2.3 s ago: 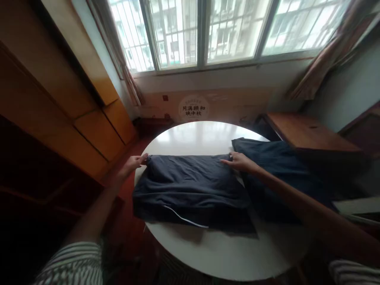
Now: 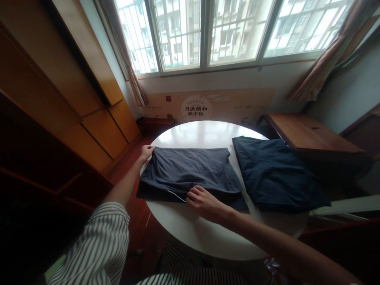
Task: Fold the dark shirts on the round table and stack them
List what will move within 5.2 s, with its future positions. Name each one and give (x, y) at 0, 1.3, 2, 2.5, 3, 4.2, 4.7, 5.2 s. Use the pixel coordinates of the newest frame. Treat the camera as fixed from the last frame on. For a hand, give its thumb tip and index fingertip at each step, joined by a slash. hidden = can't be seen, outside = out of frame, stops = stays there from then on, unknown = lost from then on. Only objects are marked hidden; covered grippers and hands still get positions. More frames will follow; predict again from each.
gray garment with white drawstring: (190, 174) (196, 174) (188, 173) (188, 173) (188, 174) (191, 172) (197, 177) (211, 176)
left hand: (156, 147)/(154, 149) (144, 172)/(143, 181) (223, 195)/(220, 191) (232, 189)/(231, 189) (232, 194)/(235, 192) (155, 153)/(150, 154) (171, 163)/(172, 153) (232, 196)/(236, 178)

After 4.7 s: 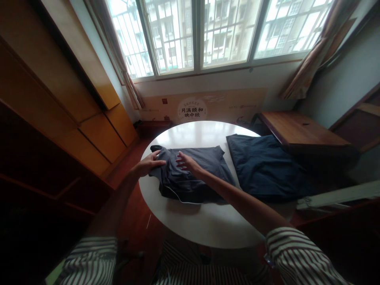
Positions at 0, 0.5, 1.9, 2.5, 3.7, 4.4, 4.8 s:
gray garment with white drawstring: (193, 174) (206, 174) (211, 171) (210, 170) (193, 170) stops
left hand: (167, 162)/(168, 153) (226, 191)/(229, 174) (230, 202)/(232, 197) (197, 174)/(190, 178) (206, 158)/(207, 150) (201, 153)/(203, 148) (200, 152)/(202, 147)
right hand: (178, 153)/(173, 155) (202, 170)/(200, 152) (219, 142)/(219, 139) (209, 210)/(200, 181) (202, 194)/(201, 197) (178, 191)/(174, 184) (175, 207)/(167, 191)

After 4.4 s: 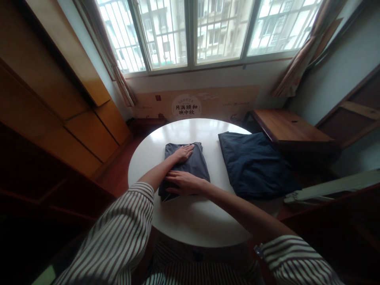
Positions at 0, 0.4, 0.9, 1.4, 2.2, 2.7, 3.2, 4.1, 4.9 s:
left hand: (193, 152)/(195, 146) (192, 150)/(194, 145) (179, 166)/(176, 159) (187, 195)/(192, 182) (185, 178)/(187, 174) (172, 169)/(168, 166) (159, 156)/(159, 159) (167, 148)/(165, 150) (185, 173)/(185, 164)
right hand: (168, 191)/(164, 184) (165, 207)/(157, 191) (181, 159)/(184, 154) unknown

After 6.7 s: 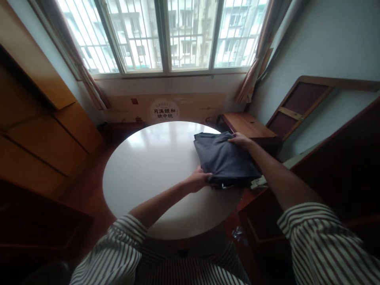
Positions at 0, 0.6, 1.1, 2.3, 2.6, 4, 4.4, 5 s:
gray garment with white drawstring: (227, 158) (220, 162) (220, 163) (223, 158) (223, 158) (223, 158) (223, 158) (219, 162)
left hand: (217, 171)/(209, 164) (221, 166)/(218, 157) (207, 186)/(217, 181) (170, 176)/(169, 158) (169, 178)/(168, 159) (168, 178)/(167, 159) (156, 157)/(156, 167) (158, 158)/(154, 170)
right hand: (222, 134)/(223, 134) (211, 148)/(209, 142) (204, 141)/(205, 137) (175, 175)/(177, 156) (174, 176)/(177, 157) (174, 175)/(177, 157) (173, 168)/(179, 166) (223, 158)/(226, 162)

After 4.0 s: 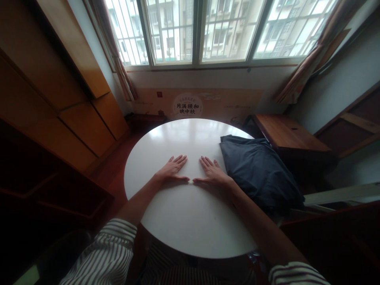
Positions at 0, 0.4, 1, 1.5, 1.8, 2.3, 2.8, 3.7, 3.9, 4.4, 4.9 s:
gray garment with white drawstring: (259, 170) (259, 170) (251, 174) (224, 184) (223, 191) (220, 188) (197, 174) (162, 151) stops
navy blue garment: (223, 146) (223, 146) (223, 146) (223, 146) (223, 146) (223, 146) (223, 146) (256, 169) (255, 171) (222, 184) (146, 119)
left hand: (188, 181)/(189, 159) (178, 156)/(177, 167) (180, 158)/(175, 169) (189, 153)/(191, 156) (219, 188)/(218, 173) (220, 163)/(218, 158) unknown
right hand: (194, 179)/(199, 159) (195, 172)/(200, 169) (258, 171)/(261, 176) (195, 190)/(198, 197) (246, 176)/(242, 181) (250, 176)/(245, 182) (253, 175)/(247, 180) (256, 172)/(251, 176) (212, 169)/(209, 171) (231, 196)/(230, 203) (255, 173)/(262, 172)

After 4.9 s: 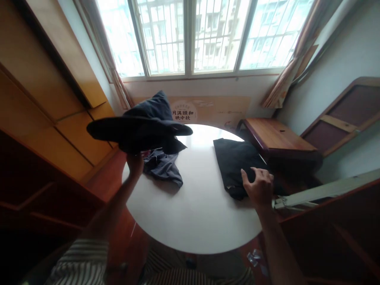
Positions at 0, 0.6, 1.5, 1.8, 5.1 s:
navy blue garment: (142, 127) (146, 160) (150, 165) hidden hidden
black garment: (239, 164) (239, 165) (183, 160) (159, 157) hidden
black garment: hidden hidden (241, 164) (241, 164) (150, 166)
left hand: (145, 153)/(149, 157) (161, 176)/(161, 179) (154, 127)/(153, 124) (139, 137)/(134, 130) (152, 145)/(145, 140)
right hand: (244, 171)/(250, 170) (234, 156)/(231, 159) (246, 168)/(249, 181) (241, 170)/(245, 172) (166, 210)/(162, 174)

